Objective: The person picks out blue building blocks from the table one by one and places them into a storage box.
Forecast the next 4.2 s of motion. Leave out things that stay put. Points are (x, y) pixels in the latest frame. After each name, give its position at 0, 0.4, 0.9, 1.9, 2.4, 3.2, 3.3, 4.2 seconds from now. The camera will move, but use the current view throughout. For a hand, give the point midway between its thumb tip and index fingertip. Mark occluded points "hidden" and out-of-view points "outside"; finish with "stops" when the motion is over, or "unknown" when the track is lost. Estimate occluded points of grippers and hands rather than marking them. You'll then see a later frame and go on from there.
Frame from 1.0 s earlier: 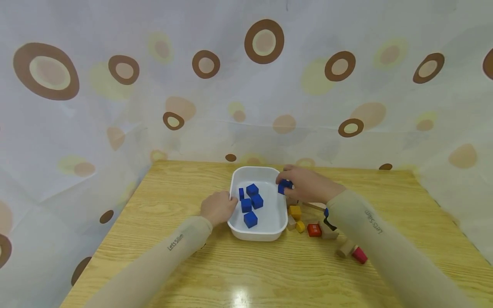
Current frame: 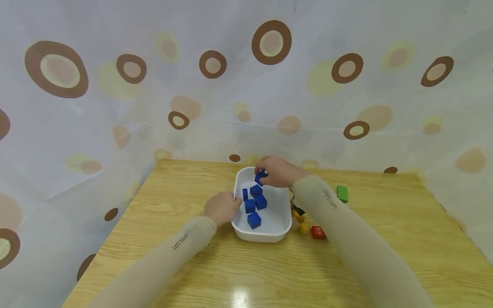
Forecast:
blue cube block: (261, 178) (263, 179) (263, 180) (266, 188) stops
right hand: (262, 177) (265, 177) (267, 180) (269, 183) (275, 182) (302, 191) (302, 193) (300, 195)

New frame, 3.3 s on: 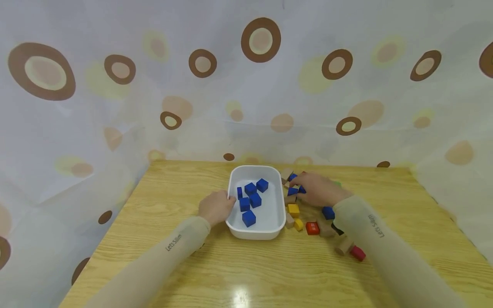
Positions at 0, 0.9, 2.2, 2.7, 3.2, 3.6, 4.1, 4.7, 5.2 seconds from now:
blue cube block: (293, 192) (293, 191) (278, 180) (259, 184) (255, 194) (256, 201) (259, 209) stops
right hand: (296, 190) (295, 192) (280, 181) (261, 186) (257, 195) (261, 202) (264, 206) (264, 208) (266, 204)

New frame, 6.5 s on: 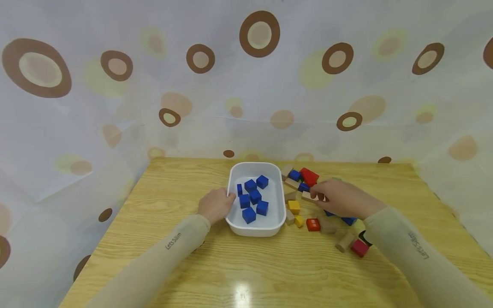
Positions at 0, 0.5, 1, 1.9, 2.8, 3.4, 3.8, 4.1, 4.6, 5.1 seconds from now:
blue cube block: (329, 212) (329, 212) (328, 208) (321, 204) (288, 182) (268, 176) (263, 176) (261, 181) (264, 187) (264, 191)
right hand: (316, 201) (326, 206) (328, 206) (320, 202) (288, 183) (268, 177) (264, 178) (263, 181) (266, 184) (266, 186)

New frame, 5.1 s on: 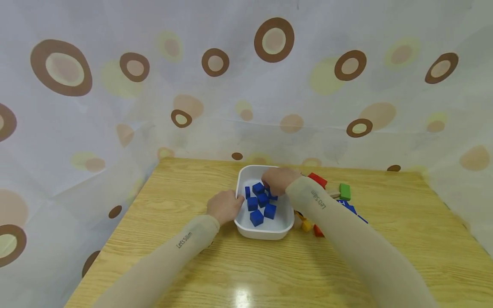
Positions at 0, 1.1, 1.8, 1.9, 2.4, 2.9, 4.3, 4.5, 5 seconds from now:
blue cube block: (363, 220) (363, 220) (363, 220) (363, 220) (363, 220) (357, 224) (354, 213) (352, 207) (331, 199)
right hand: (274, 190) (284, 191) (322, 195) (327, 196) (345, 209) (353, 219) (349, 211) (345, 206) (327, 198)

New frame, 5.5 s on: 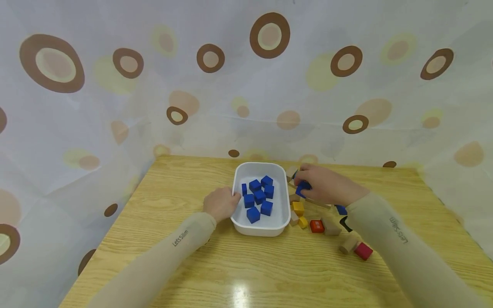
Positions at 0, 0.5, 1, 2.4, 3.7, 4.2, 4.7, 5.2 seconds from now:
blue cube block: (303, 188) (278, 182) (263, 175) (245, 178) (248, 181) stops
right hand: (301, 189) (279, 184) (264, 177) (251, 176) (266, 176) (285, 182) (307, 189) (324, 196)

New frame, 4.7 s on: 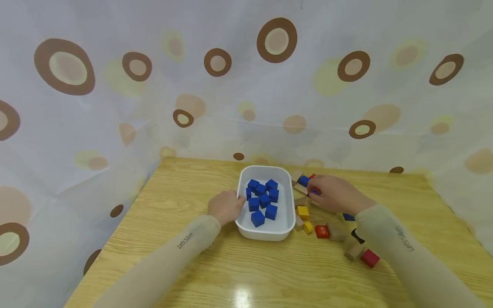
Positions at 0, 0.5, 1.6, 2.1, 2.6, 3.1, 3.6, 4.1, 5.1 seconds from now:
blue cube block: (349, 216) (349, 216) (349, 213) (348, 213) (347, 210) (334, 203) (311, 196) (286, 193) (253, 206)
right hand: (312, 194) (330, 201) (347, 211) (347, 211) (346, 210) (332, 202) (311, 197) (286, 193) (254, 205)

